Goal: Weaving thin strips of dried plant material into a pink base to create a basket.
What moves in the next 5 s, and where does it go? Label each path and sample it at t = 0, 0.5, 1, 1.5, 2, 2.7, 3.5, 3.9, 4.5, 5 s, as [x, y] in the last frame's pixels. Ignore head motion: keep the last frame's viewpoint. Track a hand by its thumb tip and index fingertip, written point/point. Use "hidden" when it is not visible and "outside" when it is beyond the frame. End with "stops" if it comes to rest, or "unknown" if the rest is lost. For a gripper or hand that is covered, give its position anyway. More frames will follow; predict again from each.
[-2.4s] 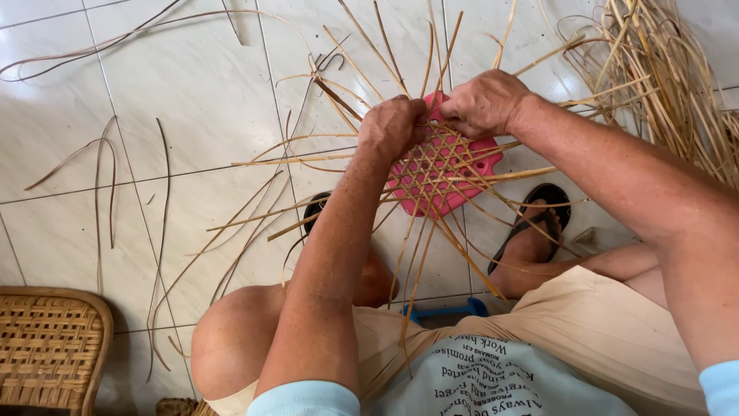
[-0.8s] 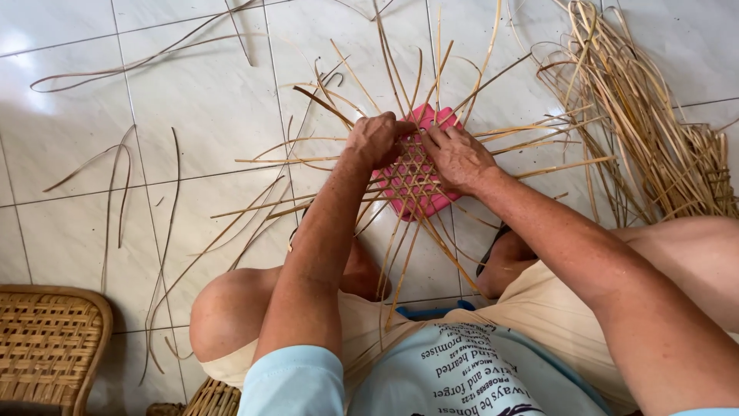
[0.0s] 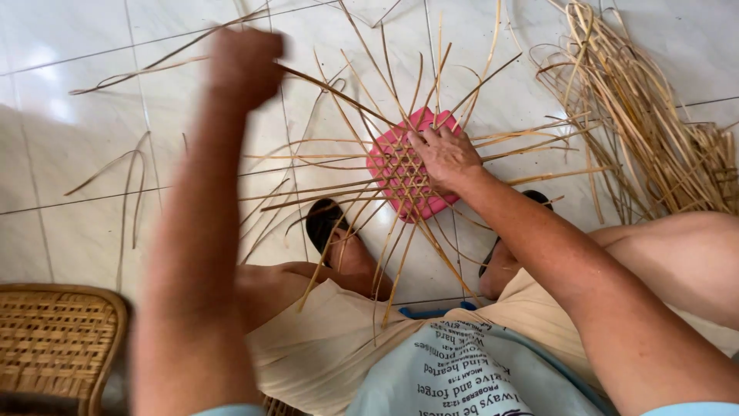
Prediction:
long thin cane weaving strip: [167, 60] [163, 34] [235, 140] [246, 135] [228, 117] [249, 128] [251, 120] [256, 116] stops
left hand: [265, 67]/[271, 61] [176, 109]/[173, 34] [397, 150]/[402, 139] [404, 126]/[408, 122] [409, 124]/[410, 119] [410, 121]/[411, 113] [411, 121]/[403, 97] [415, 117]/[396, 66] [433, 120]/[430, 85] [412, 112]/[408, 102]
right hand: [431, 181]/[410, 133] [430, 172]/[409, 140] [423, 166]/[406, 146] [424, 169]/[408, 147] [425, 176]/[406, 142] [424, 179]/[409, 142] [422, 169]/[412, 143] [420, 169]/[410, 134] [423, 168]/[410, 149] [423, 168]/[411, 149]

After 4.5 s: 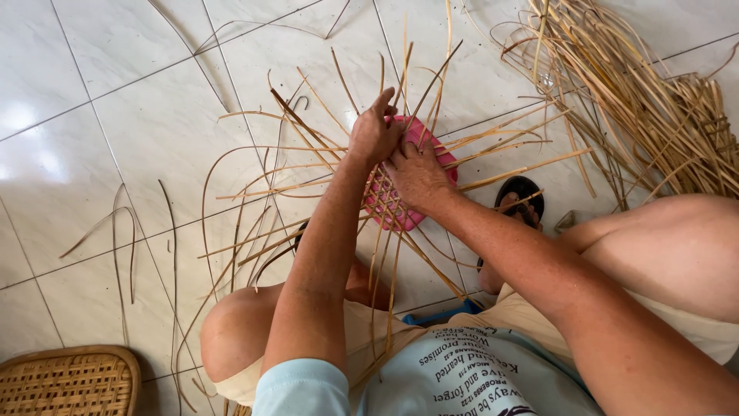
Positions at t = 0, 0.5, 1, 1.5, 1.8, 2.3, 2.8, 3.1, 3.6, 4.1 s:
long thin cane weaving strip: [219, 159] [219, 160] [216, 161] [205, 165] [226, 179] [220, 186] [215, 186] [200, 181] [214, 179] [214, 167]
left hand: [401, 126]/[392, 91] [377, 126]/[371, 115] [381, 150]/[381, 148] [386, 163]/[380, 151] [383, 160]/[379, 145] [385, 165]/[380, 153] [387, 168]/[377, 150] [376, 166]/[372, 150] [382, 159]/[381, 146] [374, 164]/[372, 166]
right hand: [400, 178]/[384, 160] [401, 176]/[385, 159] [406, 182]/[384, 159] [402, 146]/[378, 132] [390, 132]/[391, 135] [391, 137]/[389, 143] [399, 150]/[394, 151] [404, 153]/[397, 148] [408, 156]/[394, 150] [418, 164]/[393, 145]

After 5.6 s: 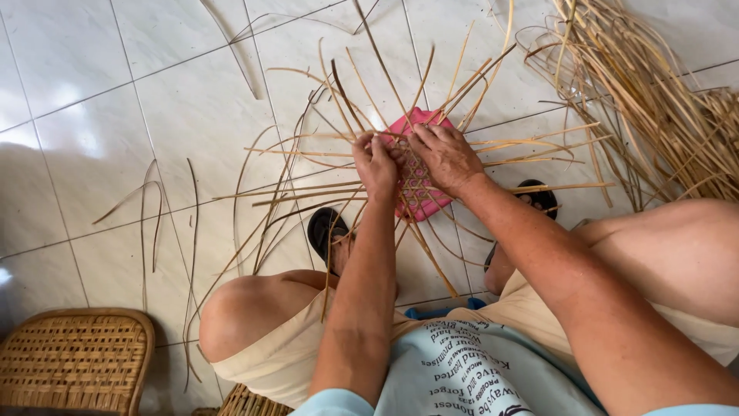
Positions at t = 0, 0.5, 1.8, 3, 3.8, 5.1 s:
long thin cane weaving strip: [254, 143] [251, 138] [234, 149] [224, 152] [221, 151] [227, 154]
left hand: [376, 137]/[372, 133] [401, 103]/[358, 77] [396, 146]/[400, 141] [396, 143]/[397, 139] [395, 143]/[398, 135] [398, 152]/[399, 140]
right hand: [426, 158]/[408, 137] [425, 177]/[405, 138] [401, 123]/[412, 121] [391, 106]/[389, 108] [392, 118]/[377, 120] [411, 122]/[413, 119]

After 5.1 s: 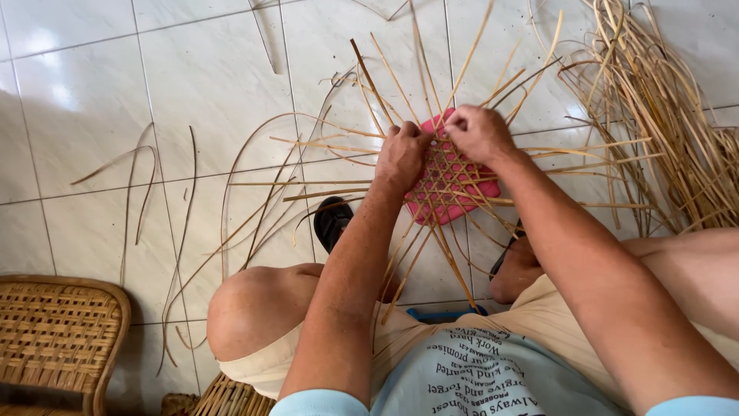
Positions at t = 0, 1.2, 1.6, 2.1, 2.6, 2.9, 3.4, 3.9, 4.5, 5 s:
woven cane basket base with radiating spokes: [446, 176] [443, 161] [439, 162] [440, 169] [438, 170] [429, 167] [427, 169] [429, 169] stops
long thin cane weaving strip: [252, 133] [273, 126] [297, 67] [328, 41] [318, 12] outside [266, 118] [276, 37] [258, 19] outside
left hand: [427, 154]/[430, 142] [434, 202]/[450, 159] [433, 164]/[433, 146] [435, 121]/[443, 119] [456, 108]/[439, 79] [441, 76]/[420, 94] [346, 67]/[380, 78] [426, 137]/[420, 121] [438, 144]/[434, 122] [428, 116]/[425, 116]
right hand: [448, 125]/[449, 122] [446, 171]/[445, 124] [436, 186]/[445, 130] [436, 190]/[443, 135] stops

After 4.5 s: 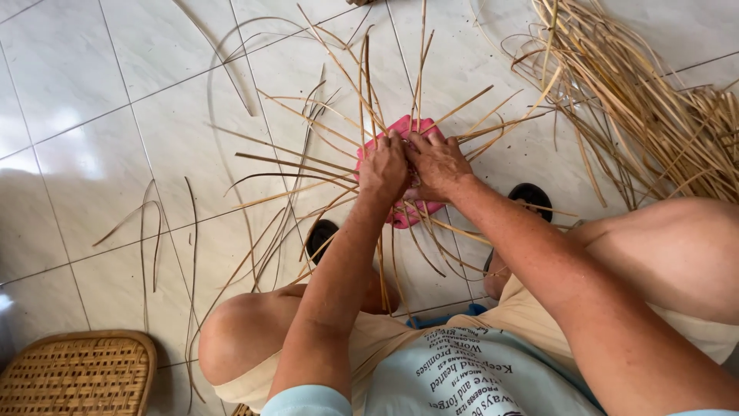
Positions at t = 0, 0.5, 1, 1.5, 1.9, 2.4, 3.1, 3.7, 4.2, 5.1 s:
long thin cane weaving strip: [211, 75] [190, 55] [224, 83] [252, 105] [212, 95] [231, 140] [264, 235] [251, 258] [242, 263] [237, 262]
left hand: [398, 154]/[393, 134] [381, 131]/[380, 130] [329, 3]/outside [394, 157]/[382, 134] [388, 149]/[387, 149] [388, 146]/[383, 147] [382, 146]/[390, 142] [387, 153]/[392, 152] [400, 165]/[392, 153] [396, 162]/[391, 148]
right hand: [405, 198]/[401, 149] [408, 198]/[400, 146] [405, 201]/[402, 146] [408, 196]/[399, 146] [410, 196]/[399, 147] [409, 197]/[400, 146] [411, 196]/[399, 149] [412, 163]/[406, 150] [385, 133]/[392, 128] [407, 68]/[408, 61]

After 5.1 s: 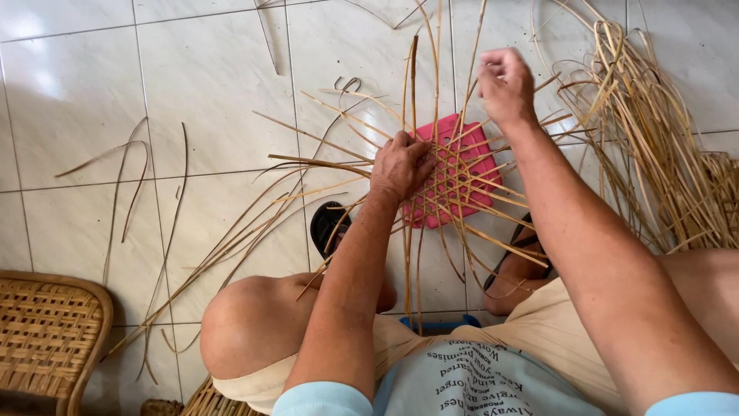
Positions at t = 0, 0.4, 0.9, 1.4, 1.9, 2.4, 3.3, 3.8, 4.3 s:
long thin cane weaving strip: [248, 231] [246, 233] [246, 232] [254, 223] [257, 218] [258, 190] [243, 43] [287, 95] [291, 102]
left hand: [436, 160]/[431, 144] [436, 162]/[431, 146] [437, 164]/[431, 148] [436, 163]/[432, 137] [440, 159]/[439, 141] [435, 171]/[434, 151] [401, 100]/[390, 68] [426, 141]/[421, 130] [422, 131]/[411, 132]
right hand: [481, 66]/[482, 59] [442, 125]/[442, 128] [440, 130]/[438, 139] [449, 143]/[450, 140] [460, 143]/[460, 137] [452, 138]/[455, 141] [465, 177]/[448, 143] [469, 181]/[448, 149] [471, 182]/[450, 149]

